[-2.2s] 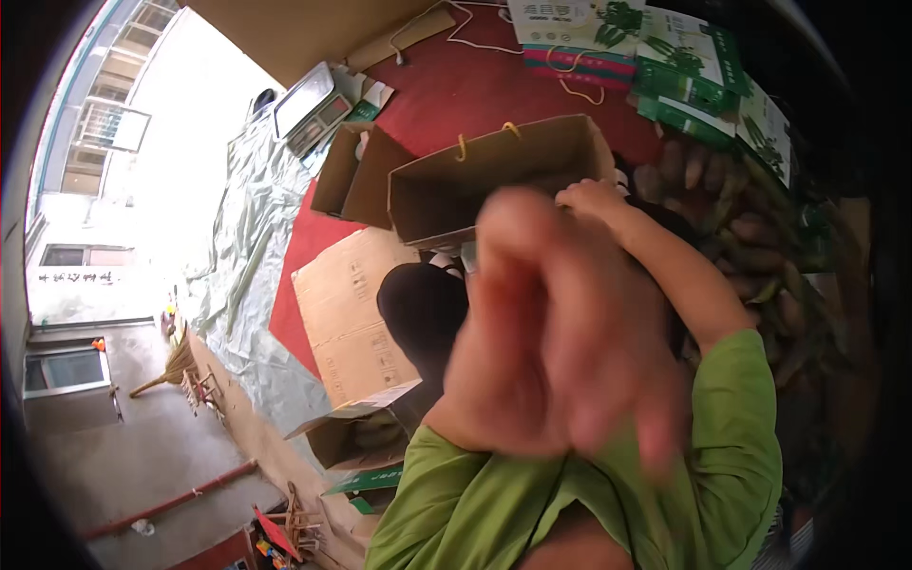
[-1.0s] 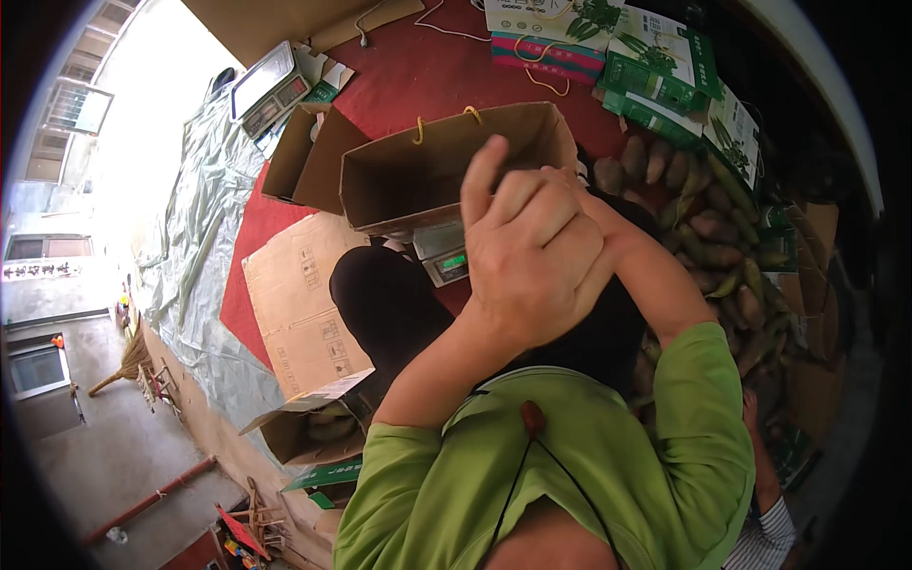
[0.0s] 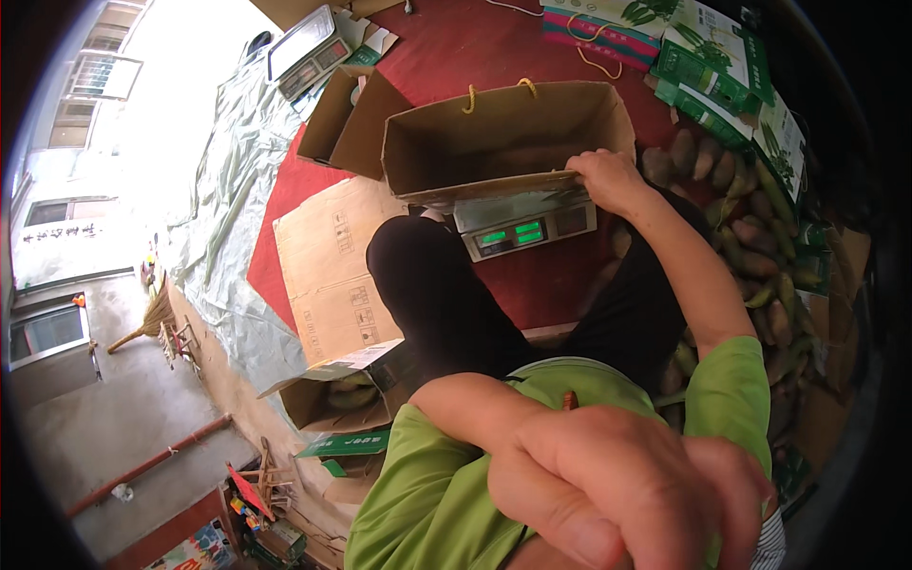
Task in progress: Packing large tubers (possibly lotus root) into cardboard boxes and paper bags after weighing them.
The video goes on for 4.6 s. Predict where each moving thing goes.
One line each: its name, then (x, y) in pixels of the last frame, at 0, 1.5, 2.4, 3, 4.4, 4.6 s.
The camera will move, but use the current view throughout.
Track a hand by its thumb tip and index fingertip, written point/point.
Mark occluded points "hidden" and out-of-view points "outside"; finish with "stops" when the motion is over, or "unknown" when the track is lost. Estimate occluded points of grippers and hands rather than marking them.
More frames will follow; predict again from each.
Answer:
left hand: outside (609, 217)/(650, 168) (739, 348)/(743, 305) (767, 397)/(768, 356) (678, 429)/(703, 413) (589, 250)/(609, 224)

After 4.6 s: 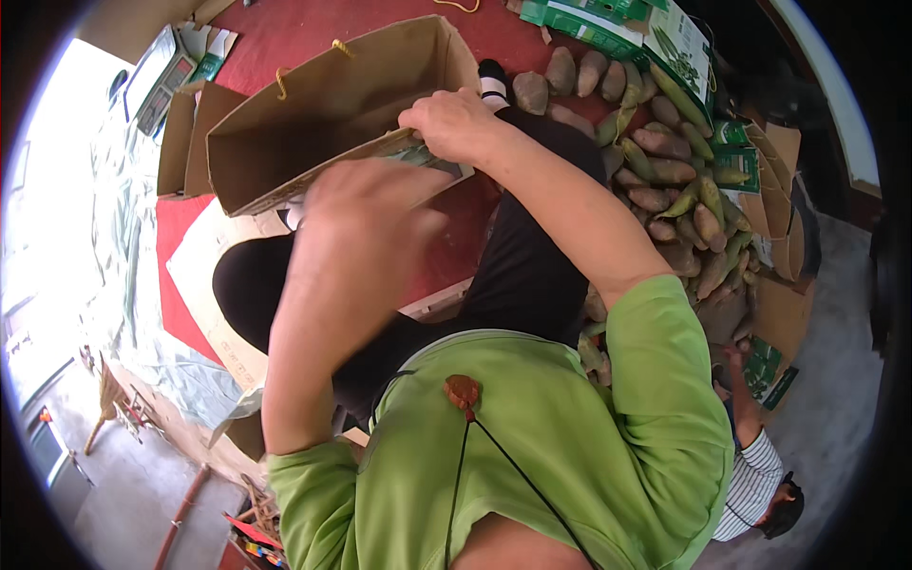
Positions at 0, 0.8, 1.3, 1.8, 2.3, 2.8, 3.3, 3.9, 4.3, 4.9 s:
cardboard box with yellow handles: (342, 114) (363, 120) (346, 117) (337, 110) (349, 116) (364, 110) (358, 111) (363, 103) (347, 119) (346, 114)
short green tuber: hidden (681, 322) (681, 322) (651, 338) (626, 350) (647, 319) (694, 183) (316, 142) hidden hidden
left hand: (420, 222)/(437, 184) (328, 178)/(318, 176) (320, 172)/(306, 167) (312, 174)/(299, 168) (312, 183)/(301, 170) (336, 179)/(331, 171) (333, 180)/(331, 175) (332, 181)/(331, 172) (320, 185)/(321, 176) (320, 176)/(305, 163)
right hand: (426, 132)/(416, 134) (512, 105)/(508, 90) (611, 304)/(612, 302) (570, 330)/(574, 330) (547, 323)/(552, 323) (630, 324)/(627, 326) (691, 187)/(684, 181) (283, 119)/(283, 118) (489, 83)/(480, 73) (591, 322)/(591, 323)

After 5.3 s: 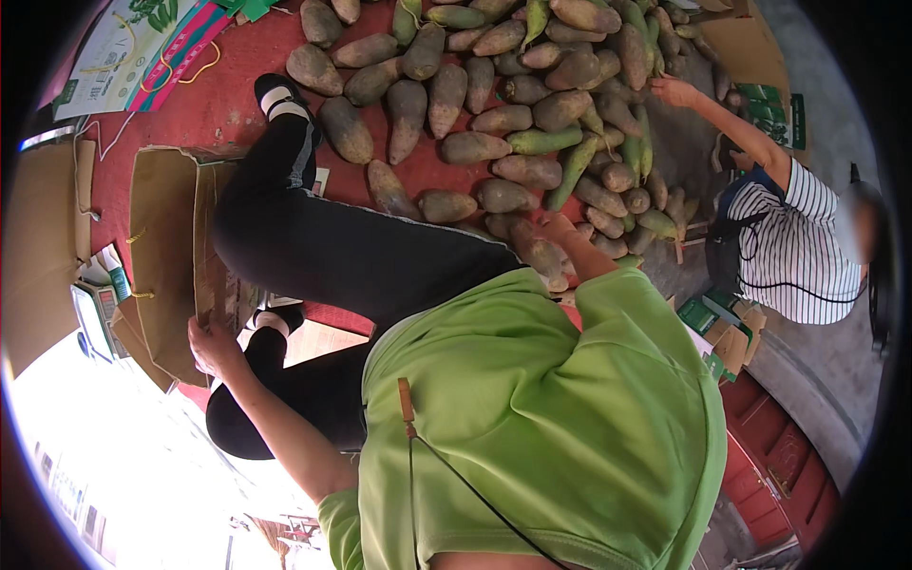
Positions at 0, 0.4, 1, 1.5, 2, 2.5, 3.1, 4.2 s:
thick brown tuber: (537, 252) (513, 244) (426, 210) (178, 101) (191, 228) hidden hidden hidden
pinkish brown tuber: (557, 246) (557, 246) (557, 246) (557, 246) (557, 246) (557, 246) (557, 246) (495, 198)
left hand: (210, 312)/(195, 314) (216, 316)/(205, 314) (226, 314)/(222, 312) (225, 310)/(227, 309) (222, 311)/(223, 309) (219, 311)/(209, 309) (213, 314)/(201, 313) (222, 320)/(211, 317)
right hand: (525, 234)/(537, 225) (521, 257)/(539, 228) (502, 177)/(508, 148) (137, 186)/(98, 123) (176, 226)/(141, 209) (462, 90)/(460, 73) (526, 185)/(533, 180) (482, 181)/(495, 151)

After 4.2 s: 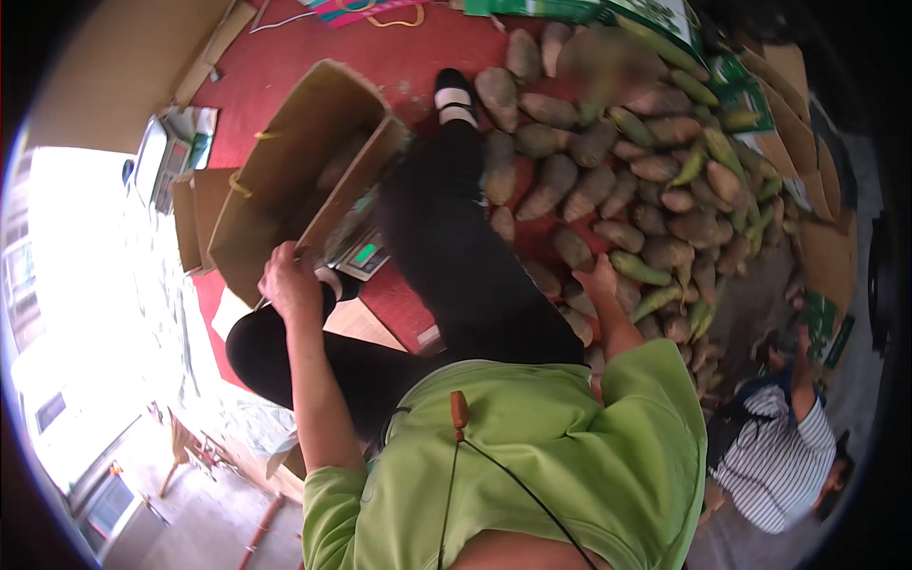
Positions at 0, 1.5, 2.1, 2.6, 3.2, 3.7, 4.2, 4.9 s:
pinkish brown tuber: (581, 296) (307, 217) hidden hidden hidden hidden hidden hidden
tapered brown tuber: (618, 234) (618, 234) (618, 234) (618, 234) (640, 234) (638, 233) (615, 215) (285, 148)
left hand: (304, 255)/(294, 246) (311, 248)/(307, 246) (301, 249)/(293, 240) (295, 246)/(282, 238) (294, 248)/(282, 243) (290, 256)/(280, 246) (314, 250)/(310, 250) (318, 247)/(318, 245)
right hand: (574, 274)/(598, 255) (307, 197)/(307, 159) (623, 274)/(626, 269) (598, 269)/(607, 260) (590, 248)/(587, 235) (597, 264)/(595, 254) (639, 214)/(650, 206) (333, 119)/(328, 79)

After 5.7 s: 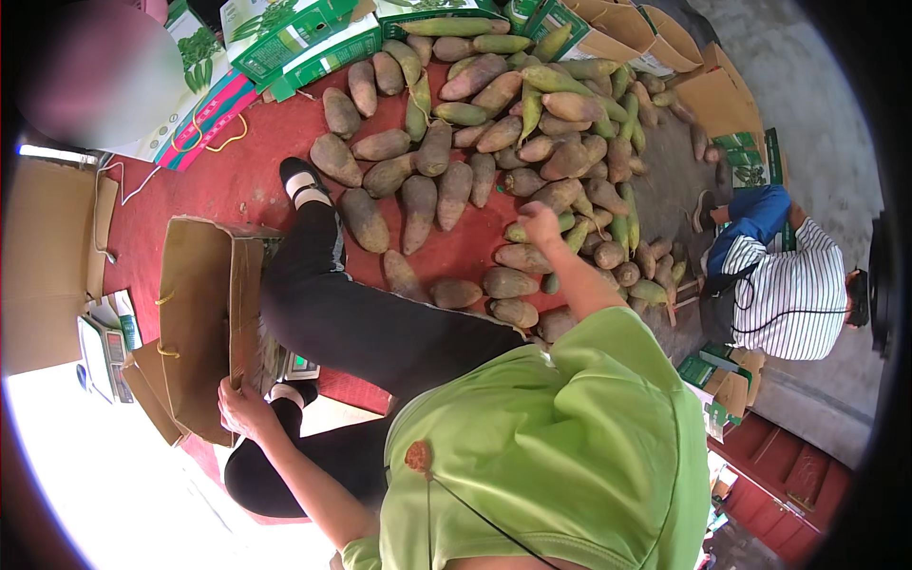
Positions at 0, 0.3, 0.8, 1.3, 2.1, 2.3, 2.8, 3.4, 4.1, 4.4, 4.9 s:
cardboard box with yellow handles: (211, 325) (210, 327) (211, 326) (212, 327) (214, 323) (214, 326) (220, 320) (202, 327) (197, 326) (193, 329) (200, 322)
large plump brown tuber: (566, 160) (563, 158) (563, 163) (561, 164) (339, 122) (196, 192) hidden hidden hidden hidden hidden
left hand: (241, 380)/(230, 378) (237, 385)/(227, 381) (238, 388)/(228, 385) (239, 388)/(226, 384) (253, 380)/(247, 377) (253, 378)/(253, 377) (253, 378)/(250, 374) (238, 375)/(225, 378) (230, 381)/(217, 384) (228, 385)/(214, 389) (231, 378)/(221, 382)
right hand: (519, 217)/(523, 207) (564, 169)/(584, 158) (559, 157)/(584, 142) (554, 170)/(583, 157) (385, 124)/(393, 69) (241, 186)/(222, 117) (235, 229)/(225, 196) (512, 249)/(517, 245) (564, 272)/(568, 271) (569, 244)/(581, 233) (576, 233)/(587, 223)

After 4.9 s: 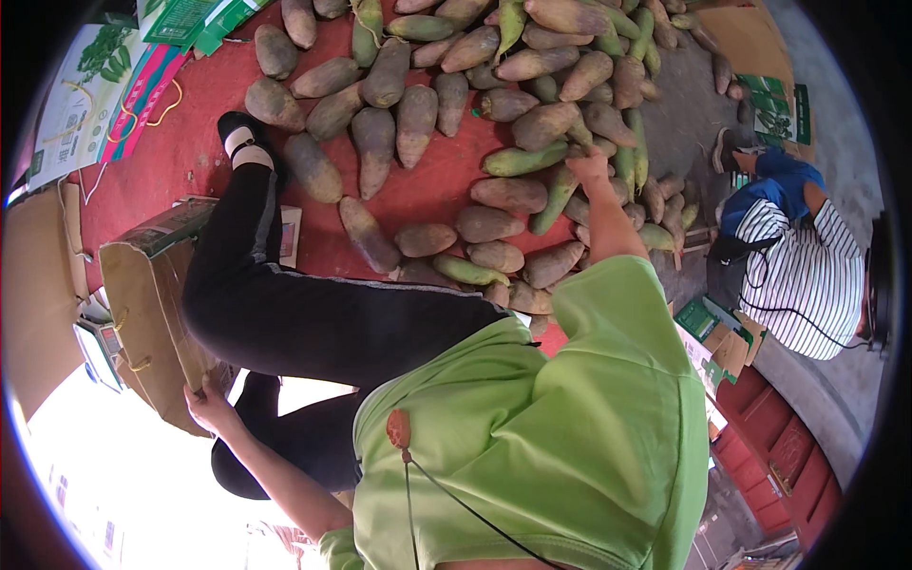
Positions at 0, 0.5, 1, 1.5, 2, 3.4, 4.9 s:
cardboard box with yellow handles: (160, 328) (171, 329) (164, 346) (164, 353) (167, 361) (158, 340) (154, 336)
long curved green tuber: (557, 197) (548, 212) (536, 223) (253, 150) (124, 405) hidden hidden
left hand: (200, 375)/(193, 379) (212, 382)/(200, 380) (220, 386)/(202, 379) (234, 381)/(223, 378) (232, 378)/(223, 377) (214, 383)/(209, 376) (212, 390)/(205, 379)
right hand: (568, 159)/(582, 146) (571, 169)/(590, 148) (569, 183)/(584, 157) (411, 55)/outside (121, 352)/(95, 326) (492, 247)/(494, 239) (510, 273)/(518, 248)

